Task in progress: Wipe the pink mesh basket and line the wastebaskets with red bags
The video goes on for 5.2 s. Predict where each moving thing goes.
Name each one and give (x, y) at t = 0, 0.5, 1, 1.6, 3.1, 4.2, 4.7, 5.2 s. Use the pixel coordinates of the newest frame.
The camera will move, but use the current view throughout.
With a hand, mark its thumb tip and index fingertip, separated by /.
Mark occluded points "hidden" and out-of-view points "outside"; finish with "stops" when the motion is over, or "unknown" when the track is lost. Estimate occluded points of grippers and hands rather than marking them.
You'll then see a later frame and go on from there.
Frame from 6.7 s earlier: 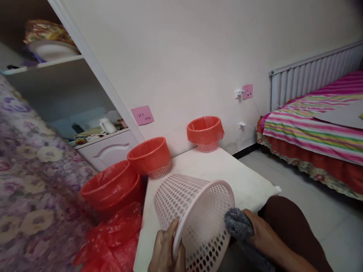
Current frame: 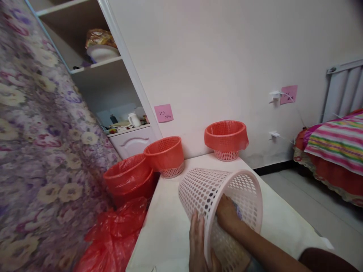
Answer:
pink mesh basket: (218, 212) (231, 215) (218, 210) (220, 205) (219, 217) (236, 218) (239, 218) (232, 217)
gray cleaning cloth: (234, 212) (226, 225) (216, 242) (221, 240) (231, 199) hidden hidden hidden
left hand: (205, 247)/(200, 219) (215, 252)/(216, 221) (198, 239)/(202, 210) (203, 237)/(201, 211) (205, 241)/(204, 211) (229, 255)/(230, 227) (232, 248)/(239, 227) (209, 251)/(215, 221)

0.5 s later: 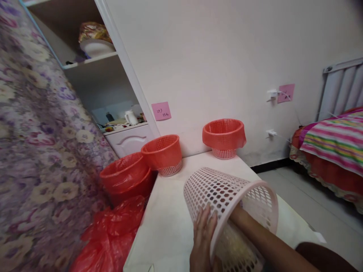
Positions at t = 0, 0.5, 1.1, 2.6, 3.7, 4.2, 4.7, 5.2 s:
pink mesh basket: (228, 212) (215, 207) (217, 203) (216, 214) (233, 215) (236, 214) (229, 214) (224, 208)
gray cleaning cloth: (223, 222) (213, 239) (218, 237) (229, 196) hidden hidden hidden hidden
left hand: (212, 249)/(213, 218) (195, 237)/(200, 208) (200, 234)/(198, 209) (202, 238)/(201, 208) (226, 251)/(227, 224) (229, 244)/(236, 224) (206, 248)/(212, 218) (212, 244)/(211, 215)

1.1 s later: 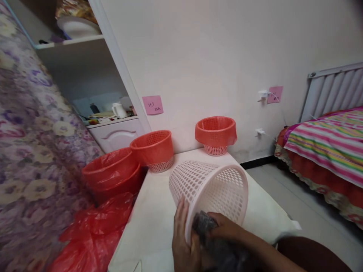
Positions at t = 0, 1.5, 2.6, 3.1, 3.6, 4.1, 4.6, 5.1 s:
pink mesh basket: (207, 198) (205, 208) (222, 209) (225, 208) (218, 208) (214, 203) (206, 202) (203, 208)
gray cleaning cloth: (207, 230) (218, 192) hidden hidden hidden hidden (204, 235) (219, 202)
left hand: (189, 229)/(188, 204) (191, 233)/(191, 203) (214, 243)/(216, 218) (216, 237)/(225, 217) (195, 242)/(202, 213) (201, 238)/(201, 210) (182, 229)/(185, 204) (182, 228)/(188, 199)
right hand: (209, 237)/(200, 225) (229, 198)/(219, 182) unknown

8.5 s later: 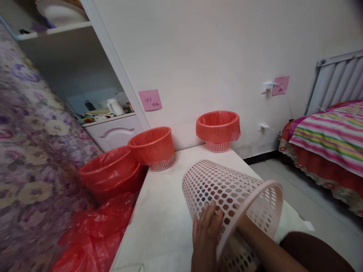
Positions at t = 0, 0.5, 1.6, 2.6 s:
pink mesh basket: (230, 208) (231, 213) (210, 200) (204, 209)
gray cleaning cloth: hidden (224, 247) (223, 242) (219, 235)
left hand: (219, 245)/(218, 213) (207, 244)/(216, 211) (202, 239)/(198, 213) (196, 243)/(188, 217)

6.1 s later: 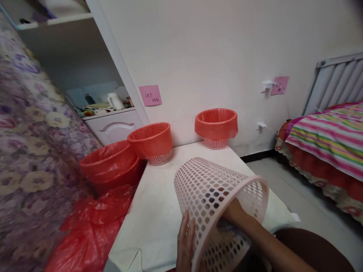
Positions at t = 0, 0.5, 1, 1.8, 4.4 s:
pink mesh basket: (218, 206) (195, 188) (191, 191) (194, 197) (188, 205)
gray cleaning cloth: hidden (198, 230) (220, 183) (215, 188) (204, 242)
left hand: (198, 249)/(193, 224) (178, 220)/(177, 197) (183, 219)/(172, 197) (177, 208)/(180, 181) (179, 235)/(182, 207)

